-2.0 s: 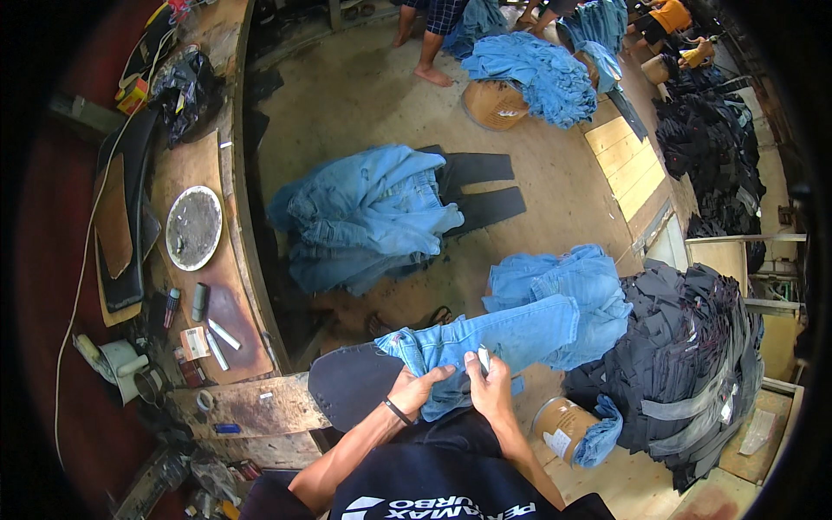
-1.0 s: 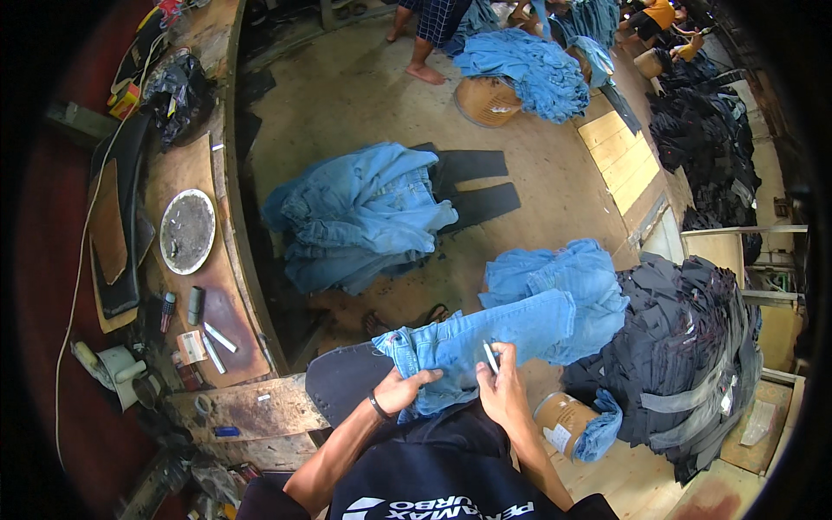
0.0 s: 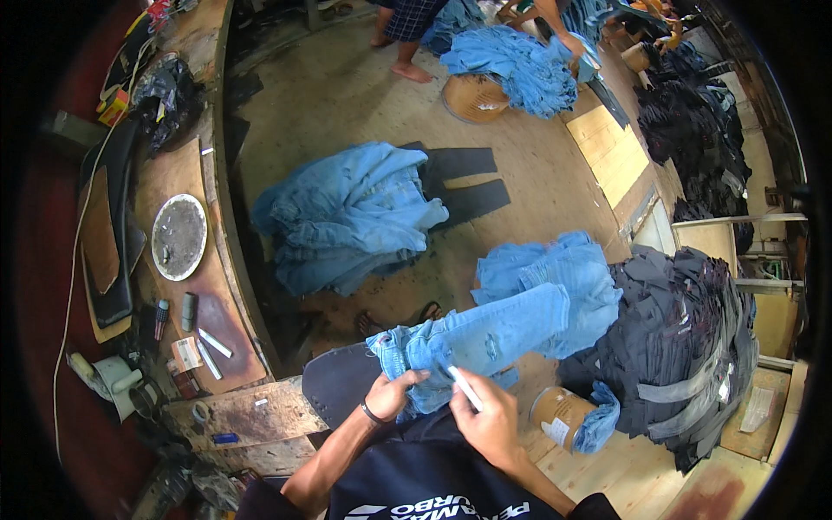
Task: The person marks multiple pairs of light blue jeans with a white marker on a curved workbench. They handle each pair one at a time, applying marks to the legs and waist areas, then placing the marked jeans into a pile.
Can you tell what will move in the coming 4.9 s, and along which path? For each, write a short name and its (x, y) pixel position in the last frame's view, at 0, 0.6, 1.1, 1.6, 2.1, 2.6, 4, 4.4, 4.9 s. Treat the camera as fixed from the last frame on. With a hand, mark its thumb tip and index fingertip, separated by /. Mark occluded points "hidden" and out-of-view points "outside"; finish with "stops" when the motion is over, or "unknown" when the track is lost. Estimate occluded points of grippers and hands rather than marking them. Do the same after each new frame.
white marker: (465, 387) (480, 373) (464, 379) (465, 380) (442, 392) (483, 359) (501, 341) (482, 362) (466, 356)
light blue jeans: (465, 341) (466, 339) (466, 339) (466, 339) (467, 338) (467, 337) (453, 340) (449, 350) (447, 330)
left hand: (423, 371)/(431, 361) (425, 372)/(438, 359) (425, 382)/(433, 365) (424, 389)/(435, 374) (420, 388)/(431, 375) (414, 381)/(422, 365) (369, 373)/(360, 373) (342, 359)/(317, 360) (464, 269)/(439, 285)
right hand: (457, 387)/(460, 370) (471, 371)/(474, 356) (457, 378)/(460, 360) (451, 386)/(454, 367) (442, 393)/(444, 372) (483, 363)/(485, 345) (495, 339)/(501, 329) (476, 366)/(474, 353) (461, 352)/(457, 337)

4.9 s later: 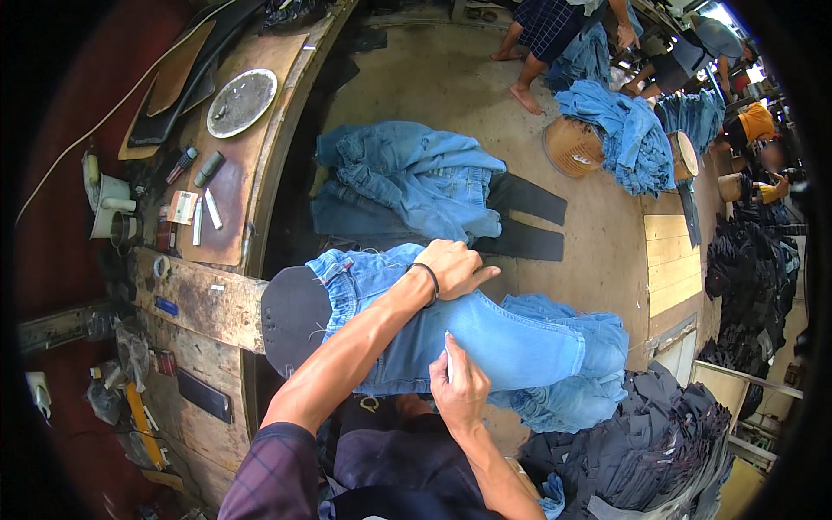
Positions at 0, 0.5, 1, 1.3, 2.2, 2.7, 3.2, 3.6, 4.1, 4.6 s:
white marker: (450, 363) (446, 390) (452, 359) (450, 389) (456, 379) (454, 377) (472, 377) (477, 377) stops
light blue jeans: (445, 329) (440, 335) (439, 329) (440, 331) (442, 331) (428, 331) (432, 338) (450, 349) (457, 353) (457, 354)
left hand: (494, 273)/(460, 279) (494, 268)/(465, 275) (491, 265)/(464, 275) (490, 265)/(465, 275) (487, 269)/(464, 277) (427, 366)/(429, 351) (440, 381)/(444, 366) (440, 372)/(439, 376) (431, 376)/(431, 385) (438, 379)/(437, 383)
right hand: (447, 357)/(451, 337) (441, 381)/(446, 362) (448, 354)/(453, 335) (446, 375)/(450, 358) (452, 372)/(458, 355) (449, 374)/(447, 361) (461, 369)/(468, 368) (462, 365)/(467, 380) stops

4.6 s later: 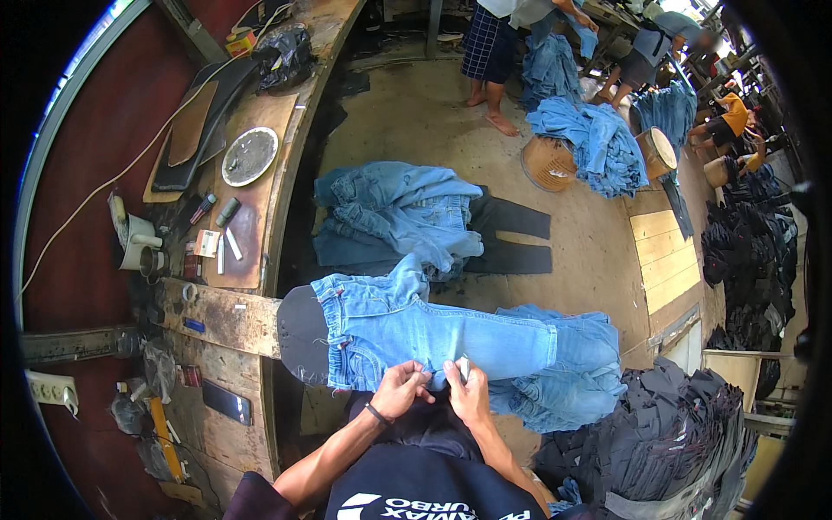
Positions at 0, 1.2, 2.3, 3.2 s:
white marker: (463, 369) (462, 382) (682, 340) (540, 361)
light blue jeans: (429, 339) (437, 341) (593, 319) (403, 213)
left hand: (426, 373)/(426, 377) (423, 378)/(436, 361) (577, 262)/(564, 261) (506, 367)/(509, 358)
right hand: (448, 363)/(451, 377) (449, 378)/(460, 380) (672, 329)/(670, 338) (536, 362)/(541, 361)

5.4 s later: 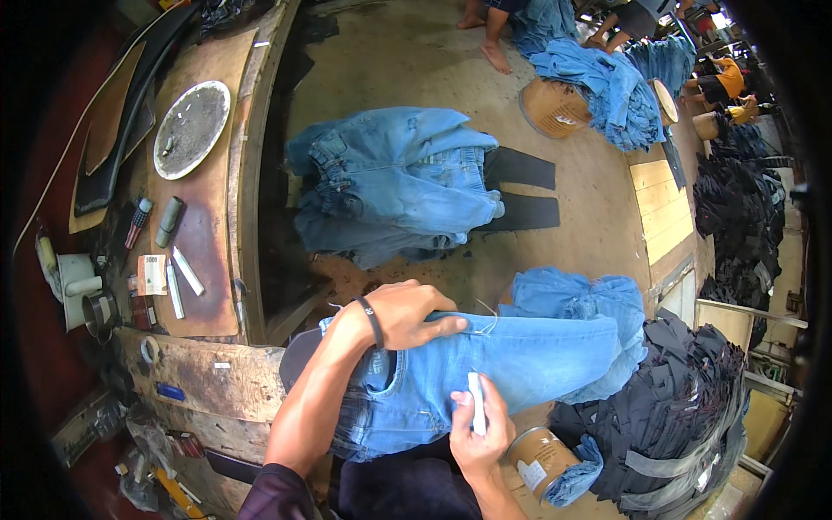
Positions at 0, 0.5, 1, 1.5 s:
white marker: (477, 403) (528, 374) (521, 360) (556, 319)
light blue jeans: (462, 370) (471, 362) (476, 359) (448, 358)
left hand: (458, 327)/(443, 319) (393, 366)/(412, 300) (334, 344)/(342, 276) (434, 412)/(424, 366)
right hand: (467, 388)/(481, 368) (520, 370)/(533, 351) (514, 354)/(528, 334) (553, 311)/(563, 294)

